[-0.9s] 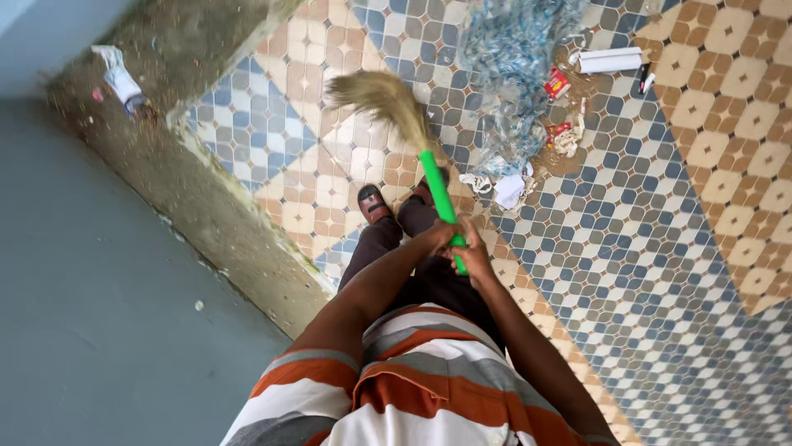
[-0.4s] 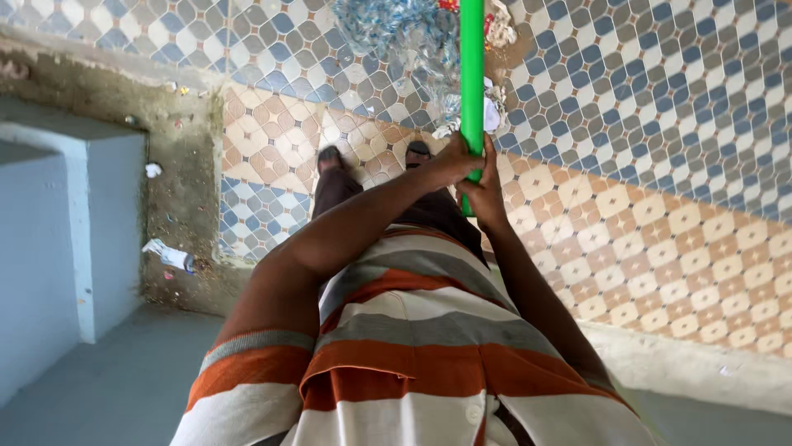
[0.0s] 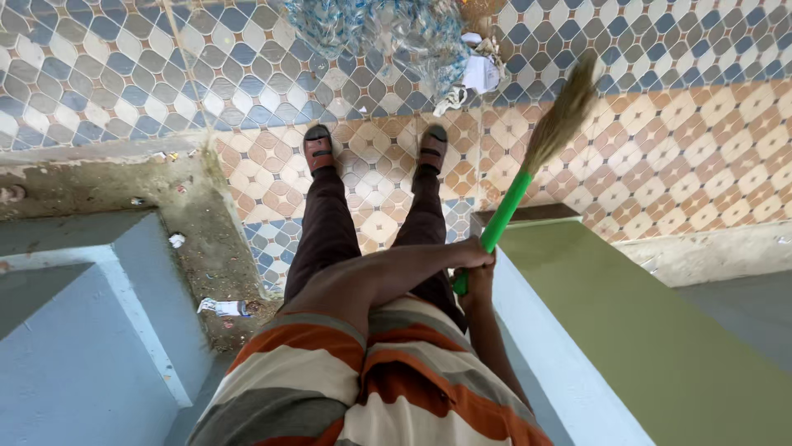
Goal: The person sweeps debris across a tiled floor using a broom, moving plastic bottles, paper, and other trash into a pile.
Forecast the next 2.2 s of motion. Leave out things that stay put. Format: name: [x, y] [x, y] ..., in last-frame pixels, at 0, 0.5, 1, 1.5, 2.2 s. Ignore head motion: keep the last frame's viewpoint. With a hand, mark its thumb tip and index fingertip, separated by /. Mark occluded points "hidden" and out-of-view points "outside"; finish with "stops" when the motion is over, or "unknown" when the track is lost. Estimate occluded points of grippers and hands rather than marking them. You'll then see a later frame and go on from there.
grass broom with green handle: [525, 177] [320, 86] [279, 56] [512, 163] [392, 32]
crumpled clear and blue plastic wrap: [381, 28] [381, 28] [381, 28] [381, 28] outside
crumpled white paper: [480, 74] [480, 74] [480, 74] [480, 74] outside
left hand: [491, 258]/[478, 247] [334, 176]/[332, 175] [351, 179]/[342, 168] [470, 237]/[457, 225] [417, 145]/[400, 144]
right hand: [465, 255]/[478, 244] [317, 192]/[332, 160] [335, 207]/[339, 153] [447, 233]/[473, 217] [418, 164]/[426, 126]

